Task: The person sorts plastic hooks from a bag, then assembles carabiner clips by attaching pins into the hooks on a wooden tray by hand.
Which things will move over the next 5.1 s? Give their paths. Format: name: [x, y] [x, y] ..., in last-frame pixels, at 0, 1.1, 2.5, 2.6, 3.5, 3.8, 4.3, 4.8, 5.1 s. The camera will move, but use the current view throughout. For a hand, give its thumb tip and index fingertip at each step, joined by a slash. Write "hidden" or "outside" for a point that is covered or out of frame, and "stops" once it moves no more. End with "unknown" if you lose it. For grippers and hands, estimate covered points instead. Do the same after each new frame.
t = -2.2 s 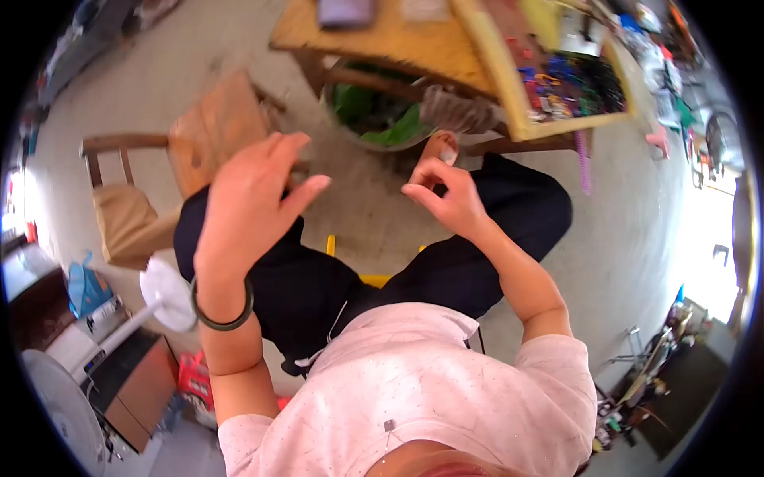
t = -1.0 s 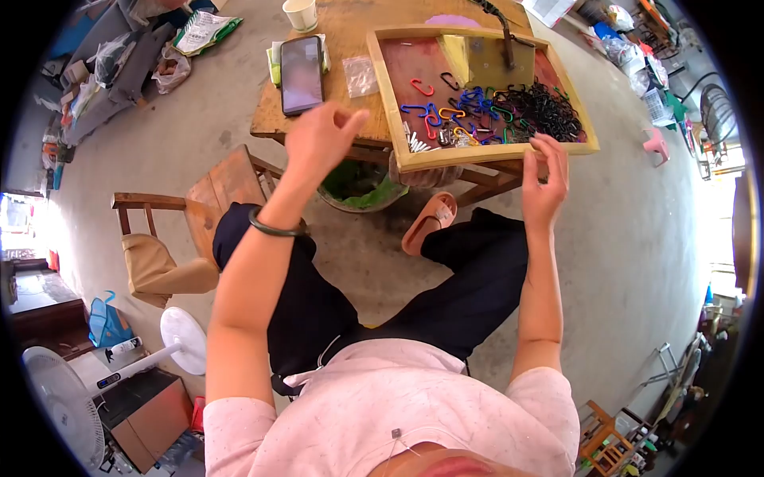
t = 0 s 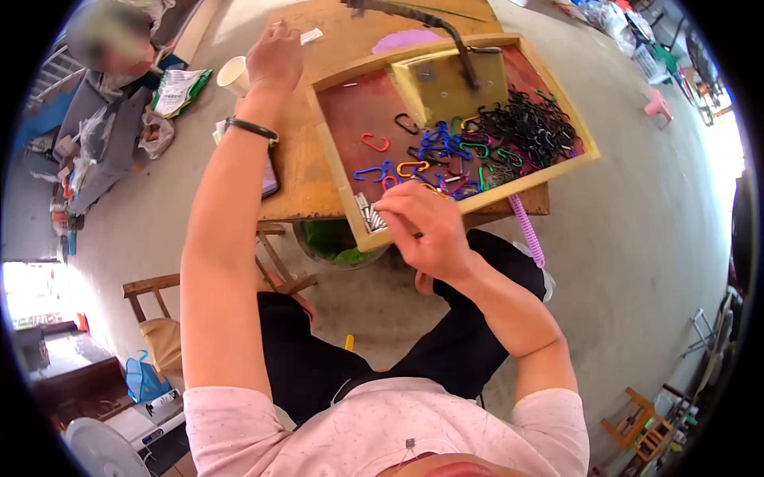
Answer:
wooden tray with hand press: [451, 129] [463, 124] [449, 138] [445, 138] [439, 143] [440, 144] [442, 149] [451, 144] [451, 144]
small clear plastic bag: [309, 37] [338, 24] stops
pink fly swatter: [517, 205] [537, 216] [542, 35] [516, 25] [516, 39] [523, 44] [531, 53] stops
handful of silver gate pins: hidden hidden hidden hidden hidden hidden hidden [364, 243] [341, 245]
left hand: [294, 41]/[291, 29] [408, 248]/[375, 233] [387, 266]/[362, 251] [384, 268]/[358, 254] [387, 257]/[364, 234] [384, 258]/[359, 238] [380, 254]/[353, 242] [377, 237]/[364, 239] [365, 222]/[351, 229]
right hand: [390, 210]/[385, 204] [554, 259]/[562, 247] [609, 114]/[607, 122] [590, 91]/[592, 96] [585, 107]/[590, 90] [582, 128]/[594, 110] [586, 157]/[591, 149] [405, 180]/[406, 168] [390, 176]/[391, 165]

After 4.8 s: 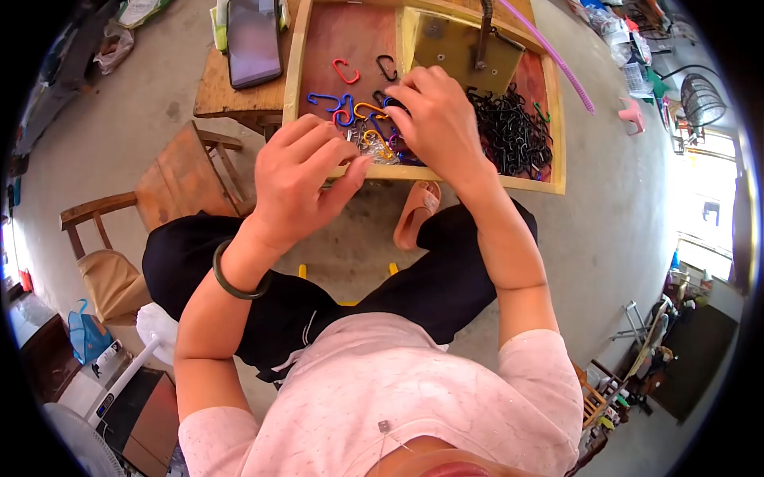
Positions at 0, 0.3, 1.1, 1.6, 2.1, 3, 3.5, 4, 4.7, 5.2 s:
black carabiner hook: hidden hidden [366, 96] [380, 103] [379, 103] [381, 102] [385, 74] [542, 235] [508, 252] hidden
handful of silver gate pins: [350, 161] [324, 161] hidden hidden hidden hidden [331, 139] [371, 175] [351, 175] [339, 149]
left hand: [363, 157]/[350, 157] [354, 140]/[339, 145] [363, 116]/[362, 111] [374, 127]/[378, 133] [369, 117]/[374, 132] [369, 117]/[367, 109] [373, 118]/[372, 116] [394, 159]/[395, 157] [372, 162]/[376, 159] [382, 129]/[377, 125]
right hand: [391, 108]/[395, 97] [374, 102]/[377, 92] [385, 92]/[377, 88] [399, 92]/[379, 89] [400, 93]/[381, 88] [398, 105]/[394, 98] [403, 94]/[402, 95] [539, 242]/[534, 246] [511, 250]/[507, 254] [538, 142]/[538, 134]

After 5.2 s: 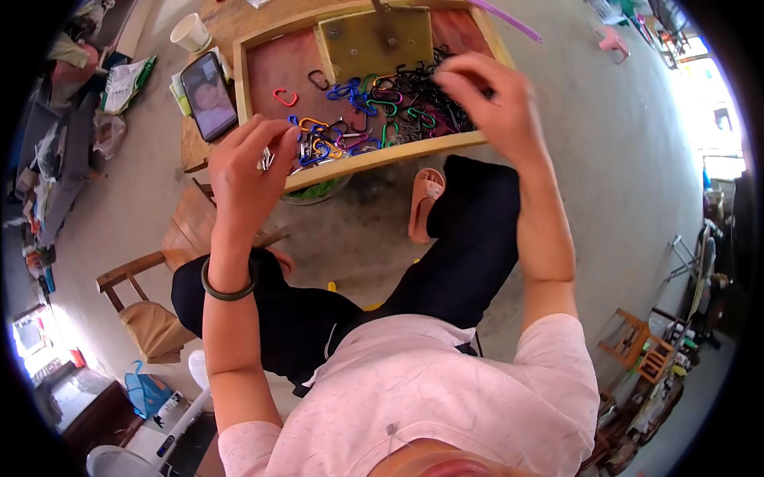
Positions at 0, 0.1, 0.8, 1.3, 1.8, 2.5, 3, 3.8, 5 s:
black carabiner hook: hidden hidden [355, 121] [346, 111] [344, 107] [513, 48] [517, 228] hidden hidden
left hand: [295, 130]/[289, 129] [290, 135]/[286, 133] [309, 149]/[304, 143] [308, 155]/[302, 147] [310, 157]/[305, 150] [298, 158]/[299, 152] [299, 160]/[300, 158] [303, 166]/[300, 163] [308, 167]/[306, 160]
right hand: [443, 79]/[445, 73] [378, 82]/[385, 75] [371, 116]/[365, 112] [363, 116]/[362, 111] [360, 113]/[360, 106] [525, 66]/[522, 49] [520, 229]/[518, 228] [549, 128]/[545, 130] [387, 103]/[387, 84]

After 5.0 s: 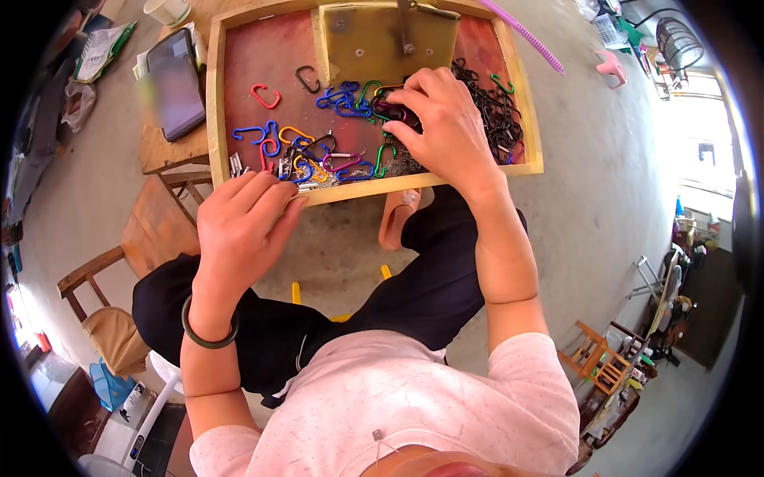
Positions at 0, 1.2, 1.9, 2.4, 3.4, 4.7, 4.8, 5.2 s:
purple carabiner: [341, 161] [341, 155] [306, 163] [301, 155] [267, 61] [259, 74] stops
handful of silver gate pins: hidden [263, 196] [252, 203] [248, 204] hidden hidden hidden [205, 185]
left hand: [290, 200]/[289, 194] [264, 193]/[261, 187] [283, 179]/[275, 166] [277, 173]/[269, 166] [240, 59]/[232, 52] [184, 144]/[196, 145] [183, 144]/[195, 144] [228, 165]/[224, 158]
right hand: [391, 124]/[396, 102] [353, 155]/[353, 143] [316, 172]/[306, 157] [317, 159]/[310, 150] [304, 140]/[306, 129] [245, 180]/[241, 180] [245, 182]/[241, 182] [256, 168]/[254, 153]

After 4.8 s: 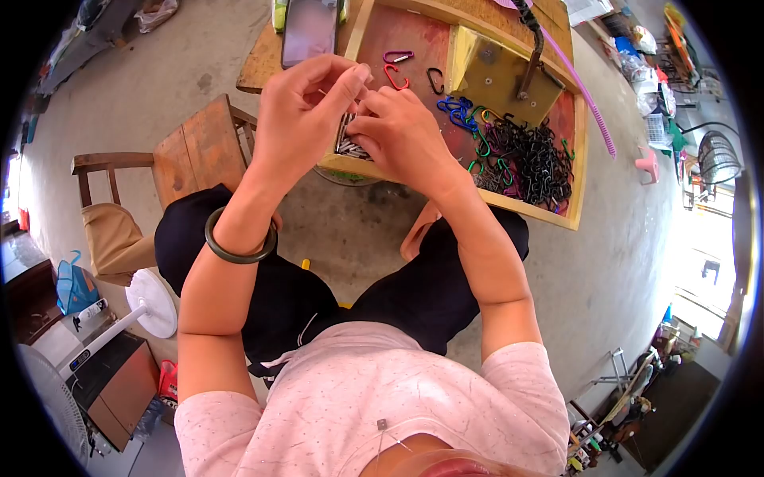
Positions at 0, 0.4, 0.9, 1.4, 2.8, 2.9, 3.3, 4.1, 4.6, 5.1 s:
handful of silver gate pins: hidden [348, 119] [367, 142] [331, 142] [363, 141] [363, 142] [365, 141] [363, 141] stops
left hand: [362, 72]/[363, 80] [381, 112]/[378, 105] [398, 126]/[404, 113] [363, 104]/[368, 89] [407, 125]/[407, 114] [405, 127]/[405, 116] [408, 128]/[408, 116] [408, 125]/[406, 117] stops
right hand: [362, 137]/[360, 135] [393, 129]/[397, 116] [429, 122]/[431, 112] [319, 48]/[313, 28] [474, 155]/[476, 152] [476, 157]/[478, 154] [467, 143]/[470, 138] [429, 145]/[429, 141] [427, 145]/[426, 138] [428, 149]/[432, 143]

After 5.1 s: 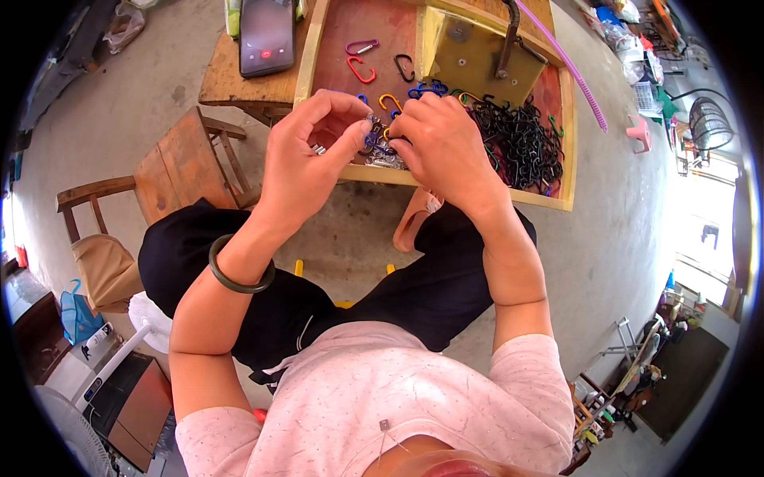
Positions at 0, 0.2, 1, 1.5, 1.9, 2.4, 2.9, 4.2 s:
black carabiner hook: hidden hidden [368, 141] [368, 141] [373, 138] [398, 127] [419, 129] [403, 140]
left hand: [366, 124]/[364, 117] [364, 126]/[363, 116] [365, 123]/[363, 116] [365, 126]/[364, 117] [367, 125]/[366, 118] [377, 128]/[377, 122] [389, 131]/[394, 123] [381, 122]/[380, 123]
right hand: [401, 144]/[404, 137] [399, 145]/[404, 139] [402, 142]/[403, 138] [402, 142]/[400, 139] [395, 135]/[392, 131] [411, 123]/[407, 116] [407, 122]/[403, 116] [440, 157]/[442, 152]

